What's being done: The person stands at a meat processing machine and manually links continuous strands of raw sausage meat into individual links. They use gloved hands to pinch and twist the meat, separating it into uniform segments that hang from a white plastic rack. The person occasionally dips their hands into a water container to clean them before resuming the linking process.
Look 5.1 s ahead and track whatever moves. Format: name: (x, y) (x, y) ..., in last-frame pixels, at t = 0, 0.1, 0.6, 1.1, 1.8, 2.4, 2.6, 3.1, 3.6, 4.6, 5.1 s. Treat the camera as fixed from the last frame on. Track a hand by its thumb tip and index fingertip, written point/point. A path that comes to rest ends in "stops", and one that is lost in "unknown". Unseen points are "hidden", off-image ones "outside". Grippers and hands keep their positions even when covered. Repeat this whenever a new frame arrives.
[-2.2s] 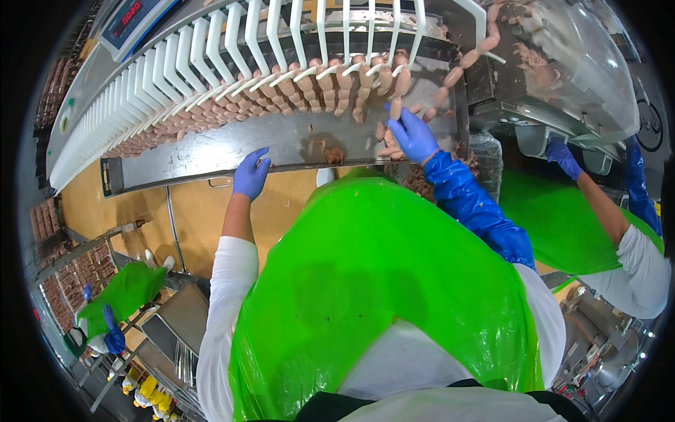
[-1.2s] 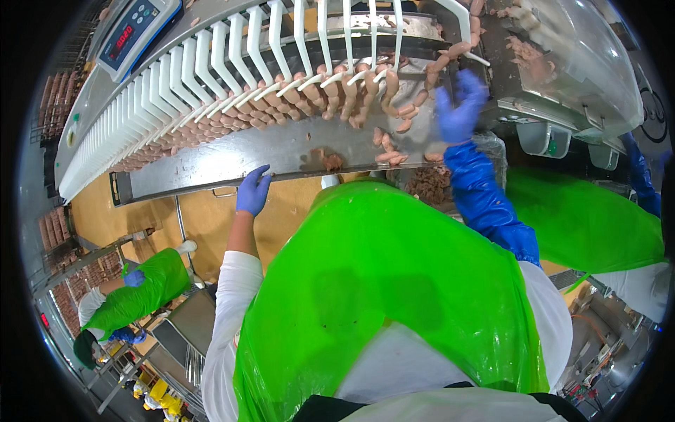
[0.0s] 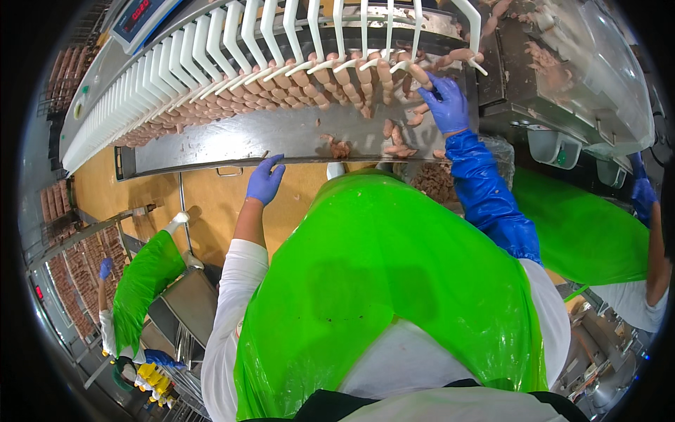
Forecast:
strand of linked raw sausages: (421, 76) (420, 76) (412, 87) (408, 71) (405, 128) (385, 127) (371, 114) (332, 127) (392, 106) (380, 116) (319, 101)
left hand: (281, 167)/(280, 157) (282, 170)/(280, 159) (284, 168)/(283, 159) (291, 164)/(289, 153) (402, 140)/(400, 132) (394, 135)/(384, 130) (393, 136)/(382, 137) (328, 125)/(328, 137) (392, 115)/(395, 91) (368, 123)/(363, 126) (315, 103)/(327, 108)
right hand: (421, 90)/(427, 73) (419, 91)/(424, 74) (413, 112)/(415, 96) (402, 75)/(402, 68) (418, 134)/(420, 123) (394, 133)/(395, 131) (393, 142)/(393, 137) (447, 114)/(448, 102) (380, 114)/(374, 120) (392, 120)/(396, 121) (407, 114)/(414, 107)

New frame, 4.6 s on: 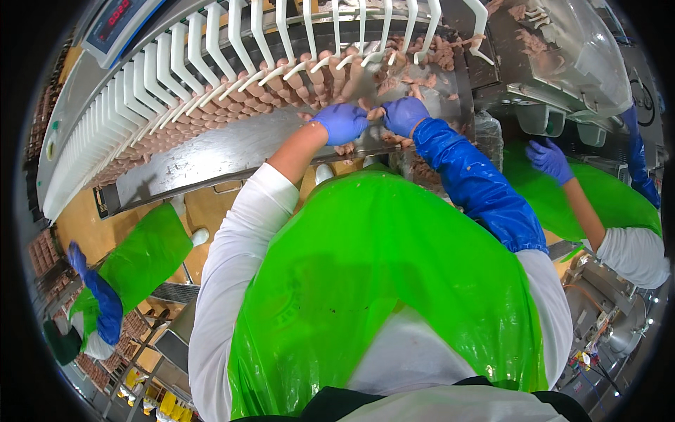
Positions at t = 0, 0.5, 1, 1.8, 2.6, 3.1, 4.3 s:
strand of linked raw sausages: (373, 113) (324, 108) (315, 134) (301, 120) (343, 119) (318, 127) (357, 84)
left hand: (365, 122)/(358, 125) (312, 106)/(327, 111) (239, 113)/(244, 133) (298, 149)/(287, 160) (352, 140)/(337, 133) (336, 139)/(334, 131) (335, 137)/(328, 121)
right hand: (385, 115)/(389, 115) (398, 107)/(403, 98) (323, 132)/(316, 124) (356, 102)/(352, 85) (345, 137)/(331, 136) (349, 114)/(336, 105) (439, 61)/(438, 60)

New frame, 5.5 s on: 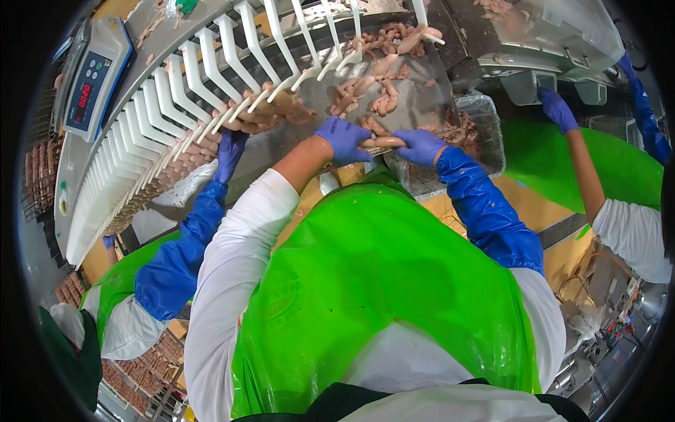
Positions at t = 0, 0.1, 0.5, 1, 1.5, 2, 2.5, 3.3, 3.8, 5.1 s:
strand of linked raw sausages: (382, 141) (383, 138) (380, 118) (363, 143) (372, 134) (349, 125) (310, 120) (333, 116) (314, 119) (377, 88)
left hand: (371, 160)/(369, 138) (376, 152)/(371, 137) (375, 126)/(364, 119) (361, 127)/(360, 132) (361, 147)/(356, 148) (337, 134)/(344, 143) (321, 135)/(318, 137) (338, 128)/(331, 122) (328, 129)/(318, 125) (308, 153)/(307, 140)
right hand: (396, 153)/(391, 140) (395, 149)/(390, 135) (393, 124)/(391, 114) (373, 156)/(359, 140) (377, 131)/(378, 125) (395, 90)/(397, 85) (342, 111)/(327, 104) (344, 116)/(334, 117) (377, 102)/(362, 103) (374, 74)/(371, 61)

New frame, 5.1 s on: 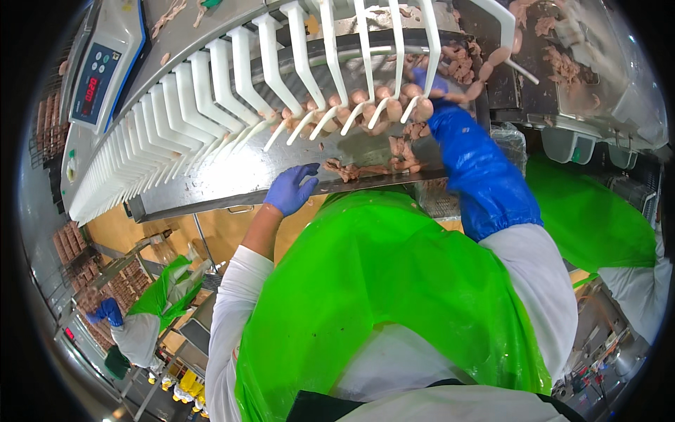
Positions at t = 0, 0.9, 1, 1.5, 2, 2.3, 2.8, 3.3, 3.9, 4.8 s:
strand of linked raw sausages: (406, 105) (331, 157) (326, 161) (282, 172) (277, 171) (260, 177) (218, 184) (228, 175) (268, 135) (254, 154)
left hand: (316, 179)/(317, 163) (285, 171)/(295, 175) (291, 171)/(300, 176) (267, 176)/(270, 166) (270, 179)/(271, 170) (222, 186)/(223, 176) (232, 193)/(238, 190) (235, 167)/(242, 177) (263, 149)/(261, 133) (259, 184)/(264, 185)
right hand: (406, 90)/(405, 74) (370, 164)/(368, 149) (353, 170)/(348, 152) (298, 179)/(304, 174) (276, 179)/(284, 174) (249, 181)/(257, 182) (218, 184)/(206, 171) (305, 170)/(289, 158) (272, 148)/(277, 135) (253, 155)/(245, 141)

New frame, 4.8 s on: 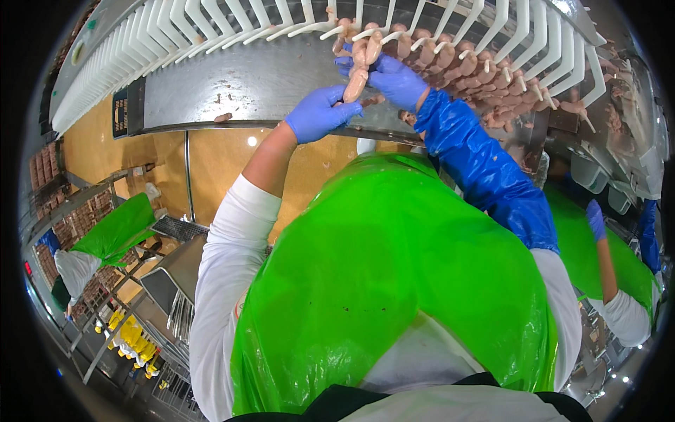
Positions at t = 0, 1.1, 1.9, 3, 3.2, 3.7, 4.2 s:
strand of linked raw sausages: (359, 74) (289, 82) (291, 75) (329, 94) (333, 71) (395, 72) (383, 55)
left hand: (359, 107)/(357, 112) (308, 95)/(309, 82) (295, 100)/(286, 85) (309, 108)/(307, 119) (324, 111)/(325, 112) (393, 99)/(398, 81) (372, 66)/(363, 73)
right hand: (354, 75)/(344, 60) (287, 81)/(266, 67) (297, 88)/(286, 94) (488, 119)/(494, 107) (468, 111)/(474, 94) (385, 85)/(381, 80) (393, 65)/(389, 51)

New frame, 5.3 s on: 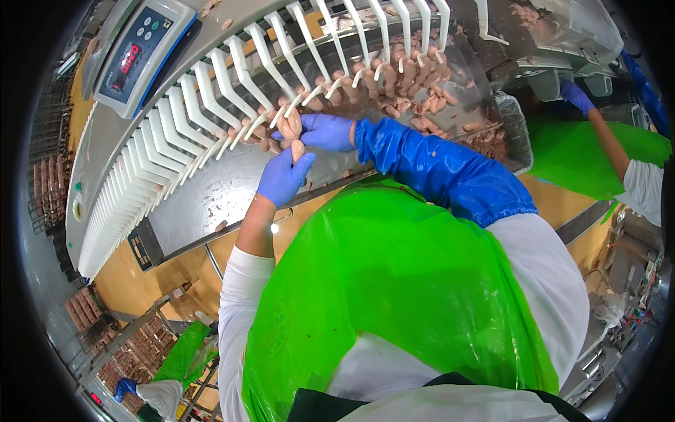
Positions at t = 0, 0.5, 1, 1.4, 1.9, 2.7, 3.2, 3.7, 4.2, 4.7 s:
strand of linked raw sausages: (292, 135) (424, 83) (440, 131) (452, 114) (456, 103) (388, 112) (384, 105) (387, 105) (384, 84) (384, 84)
short strand of linked raw sausages: hidden hidden hidden hidden (542, 25) (542, 25) (542, 25) (542, 25) (542, 25) (521, 53)
left hand: (310, 156)/(303, 166) (320, 159)/(315, 143) (435, 144)/(428, 132) (440, 121)/(430, 117) (439, 116)/(436, 125) (412, 139)/(407, 142) (385, 131)/(376, 134) (407, 133)/(394, 125) (410, 147)/(402, 128) (474, 111)/(474, 78)
right hand: (294, 142)/(279, 137) (420, 89)/(425, 78) (438, 144)/(433, 138) (457, 123)/(453, 118) (456, 104)/(457, 103) (381, 111)/(367, 105) (390, 120)/(373, 117) (390, 107)/(374, 112) (488, 41)/(478, 38) (531, 24)/(517, 22)

